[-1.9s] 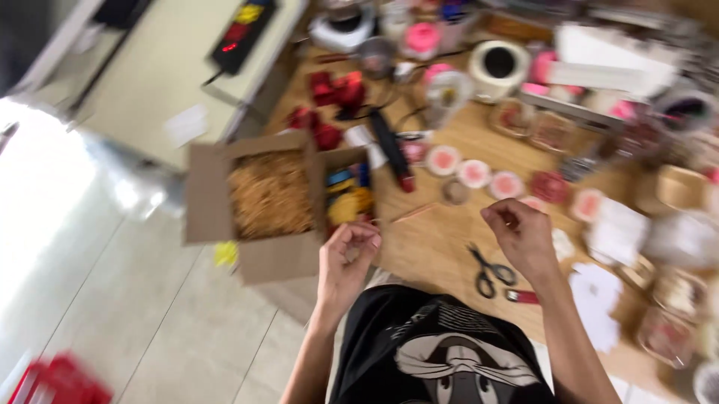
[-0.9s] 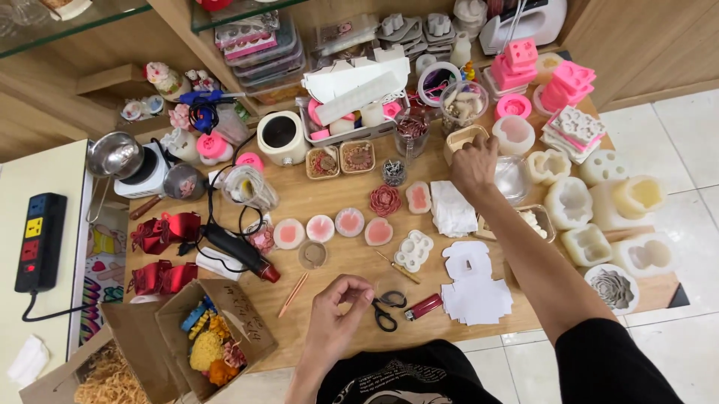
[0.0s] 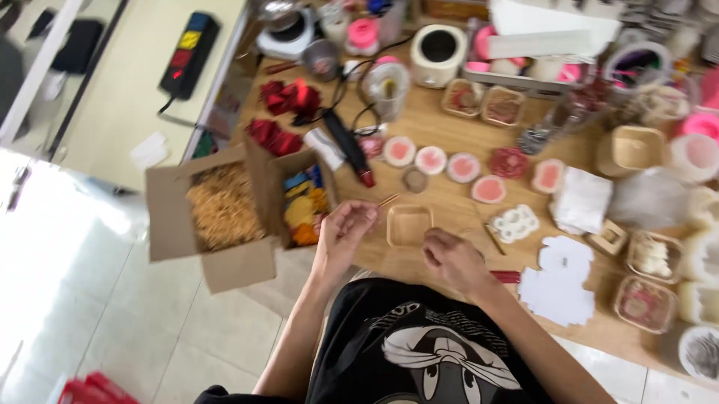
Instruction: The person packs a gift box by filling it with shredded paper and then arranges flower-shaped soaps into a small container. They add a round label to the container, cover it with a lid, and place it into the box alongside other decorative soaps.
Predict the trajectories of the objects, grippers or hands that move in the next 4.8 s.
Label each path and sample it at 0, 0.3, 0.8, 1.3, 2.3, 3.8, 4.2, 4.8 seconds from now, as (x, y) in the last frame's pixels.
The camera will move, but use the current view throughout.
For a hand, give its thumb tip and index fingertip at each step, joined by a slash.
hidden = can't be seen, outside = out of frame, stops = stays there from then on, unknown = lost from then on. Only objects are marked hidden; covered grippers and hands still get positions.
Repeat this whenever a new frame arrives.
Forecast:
small square kraft paper container: (410, 226) (398, 239) stops
handful of tan shredded paper: hidden hidden hidden (243, 196) (240, 163) (323, 143) (403, 149) (401, 203)
left hand: (373, 213)/(376, 208) (293, 251)/(295, 243) (222, 206)/(195, 177) (224, 217)/(218, 198) (225, 210)/(218, 191) (228, 174)/(232, 181) (215, 180)/(212, 175) (385, 177)/(413, 165)
right hand: (428, 251)/(430, 248) (411, 258)/(408, 252) (253, 187)/(246, 182) (249, 183)/(249, 181) (236, 155)/(244, 157) (304, 147)/(318, 157) (405, 125)/(411, 122) (394, 208)/(390, 178)

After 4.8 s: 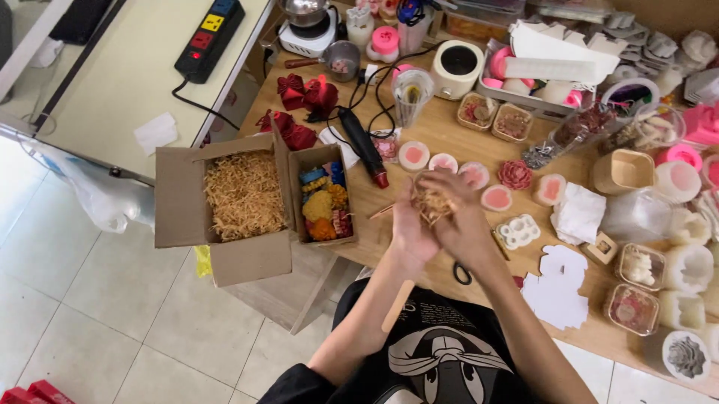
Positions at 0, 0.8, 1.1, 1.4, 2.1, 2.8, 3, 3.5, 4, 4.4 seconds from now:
small square kraft paper container: (414, 240) (414, 240) (418, 241) (419, 238) (431, 228) (445, 232) (452, 238) (458, 243) (442, 228) (450, 234)
handful of tan shredded paper: (433, 203) (422, 223) (417, 242) (420, 238) (432, 228) (448, 233) (456, 239) (463, 246) (450, 230) (459, 236)
left hand: (416, 178)/(445, 168) (406, 209)/(415, 210) (396, 237)/(393, 231) (414, 230)/(400, 230) (418, 220)/(411, 200) (427, 223)/(431, 201) (452, 233)/(442, 202) (456, 237)/(455, 208) (441, 208)/(440, 201) (453, 213)/(443, 202)
right hand: (429, 208)/(426, 178) (423, 231)/(429, 216) (439, 232)/(443, 224) (434, 236)/(440, 230) (438, 237)/(437, 226) (461, 243)/(478, 198) (467, 230)/(475, 202) (471, 235)/(476, 203) (481, 268)/(489, 255) (464, 249)/(464, 240)

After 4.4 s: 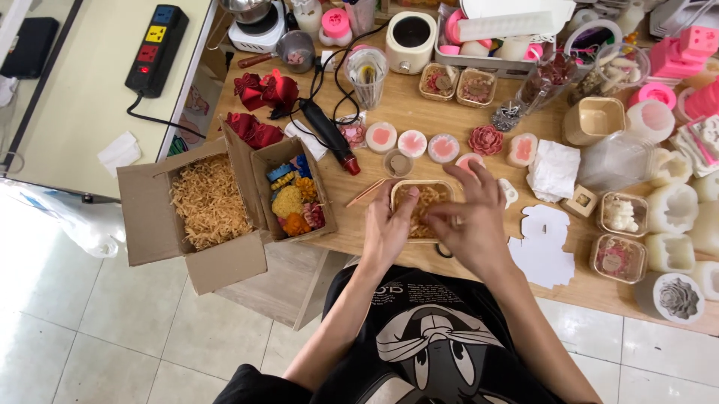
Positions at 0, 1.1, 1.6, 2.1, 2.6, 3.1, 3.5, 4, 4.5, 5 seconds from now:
small square kraft paper container: (421, 210) (383, 222) (383, 222) (383, 222) (383, 222) (383, 222) (383, 222) (392, 221) (399, 219) (399, 219)
handful of tan shredded paper: (422, 210) (378, 223) (378, 223) (378, 223) (378, 223) (378, 223) (378, 223) (390, 222) (403, 223) (403, 223)
blue leaf-shaped soap: hidden (287, 172) (287, 172) (279, 169) (350, 196) (389, 208) (393, 217) (392, 223) (397, 219) (397, 219)
left hand: (413, 188)/(406, 179) (344, 231)/(342, 223) (297, 231)/(299, 234) (290, 230)/(296, 234) (307, 199)/(330, 182) (360, 209)/(372, 191) (366, 229)/(365, 223) (379, 223)/(376, 221) (385, 217)/(381, 211) (385, 224)/(378, 220)
right hand: (430, 222)/(429, 213) (413, 214)/(419, 218) (275, 174)/(271, 164) (262, 162)/(264, 157) (338, 222)/(338, 172) (382, 231)/(390, 184) (392, 234)/(396, 201) (396, 235)/(392, 212) (417, 179)/(416, 173) (396, 171)/(400, 162)

